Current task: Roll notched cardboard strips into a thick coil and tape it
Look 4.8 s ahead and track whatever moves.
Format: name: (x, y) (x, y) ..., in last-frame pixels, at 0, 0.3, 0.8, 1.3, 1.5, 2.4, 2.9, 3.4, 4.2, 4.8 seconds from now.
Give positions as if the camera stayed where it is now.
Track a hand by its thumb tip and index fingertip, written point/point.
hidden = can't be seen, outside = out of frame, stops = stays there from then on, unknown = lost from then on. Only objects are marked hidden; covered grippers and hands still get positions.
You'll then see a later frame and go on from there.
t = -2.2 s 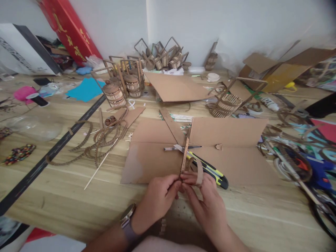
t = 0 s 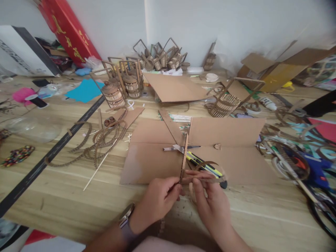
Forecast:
thin brown paper liner strip: (211, 172) (210, 175) (215, 176) (209, 173) (222, 168) (223, 167) (202, 172) (212, 168) (214, 172) (207, 171)
left hand: (181, 185)/(183, 196) (182, 183)/(186, 187) (181, 186)/(185, 195) (181, 183)/(187, 186) (181, 186)/(186, 194) (180, 186)/(185, 193) (181, 183)/(187, 186) (183, 184)/(189, 185) (182, 186)/(187, 191) (183, 186)/(187, 191)
right hand: (194, 179)/(190, 180) (187, 183)/(184, 183) (194, 181)/(189, 180) (186, 182)/(183, 183) (193, 180)/(189, 181) (194, 181)/(190, 182) (187, 185)/(182, 183) (196, 186)/(186, 185) (191, 185)/(185, 184) (189, 184)/(184, 182)

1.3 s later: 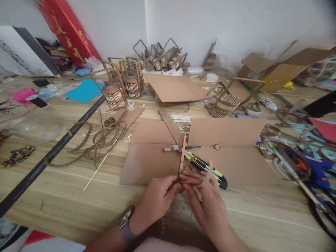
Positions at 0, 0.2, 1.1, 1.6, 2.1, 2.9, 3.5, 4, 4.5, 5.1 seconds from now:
thin brown paper liner strip: (209, 174) (222, 168) (223, 167) (203, 172) (212, 169) (215, 172) (208, 172) (209, 170) (216, 175) (209, 176)
left hand: (181, 184)/(187, 186) (181, 186)/(186, 194) (180, 186)/(185, 193) (181, 183)/(187, 186) (183, 184)/(189, 185) (182, 186)/(187, 191) (183, 186)/(187, 191) (181, 184)/(188, 188) (181, 186)/(186, 195) (181, 184)/(186, 191)
right hand: (186, 182)/(183, 183) (193, 181)/(189, 181) (194, 182)/(190, 182) (187, 185)/(182, 183) (196, 186)/(186, 185) (192, 186)/(185, 185) (189, 184)/(184, 182) (186, 187)/(182, 184) (193, 183)/(186, 181) (186, 185)/(182, 183)

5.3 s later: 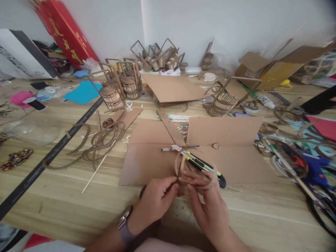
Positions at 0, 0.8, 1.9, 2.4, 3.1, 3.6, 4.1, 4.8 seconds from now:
corrugated cardboard strip: (178, 176) (176, 176) (176, 176) (175, 179) (175, 181) (174, 181) (177, 183) (165, 161)
thin brown paper liner strip: (214, 174) (216, 181) (230, 182) (230, 178) (235, 178) (231, 174) (218, 155) (180, 174)
left hand: (179, 185)/(184, 193) (177, 182)/(183, 184) (178, 182)/(182, 190) (179, 182)/(183, 185) (178, 182)/(183, 190) (181, 184)/(186, 182) (176, 185)/(186, 189) (164, 170)/(170, 169)
right hand: (190, 184)/(185, 183) (185, 186)/(182, 187) (188, 183)/(182, 181) (184, 185)/(182, 185) (183, 185)/(182, 186) (188, 184)/(181, 180) (194, 175)/(191, 178) (181, 183)/(183, 188)

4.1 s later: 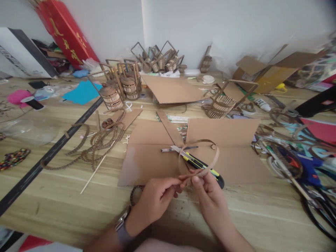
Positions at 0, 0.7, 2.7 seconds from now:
corrugated cardboard strip: (176, 183) (164, 162) (175, 196)
thin brown paper liner strip: (216, 155) (178, 175) hidden
left hand: (175, 185)/(185, 190) (163, 170)/(169, 169) (183, 164)/(181, 157)
right hand: (193, 175)/(190, 178) (180, 183)/(182, 189) outside

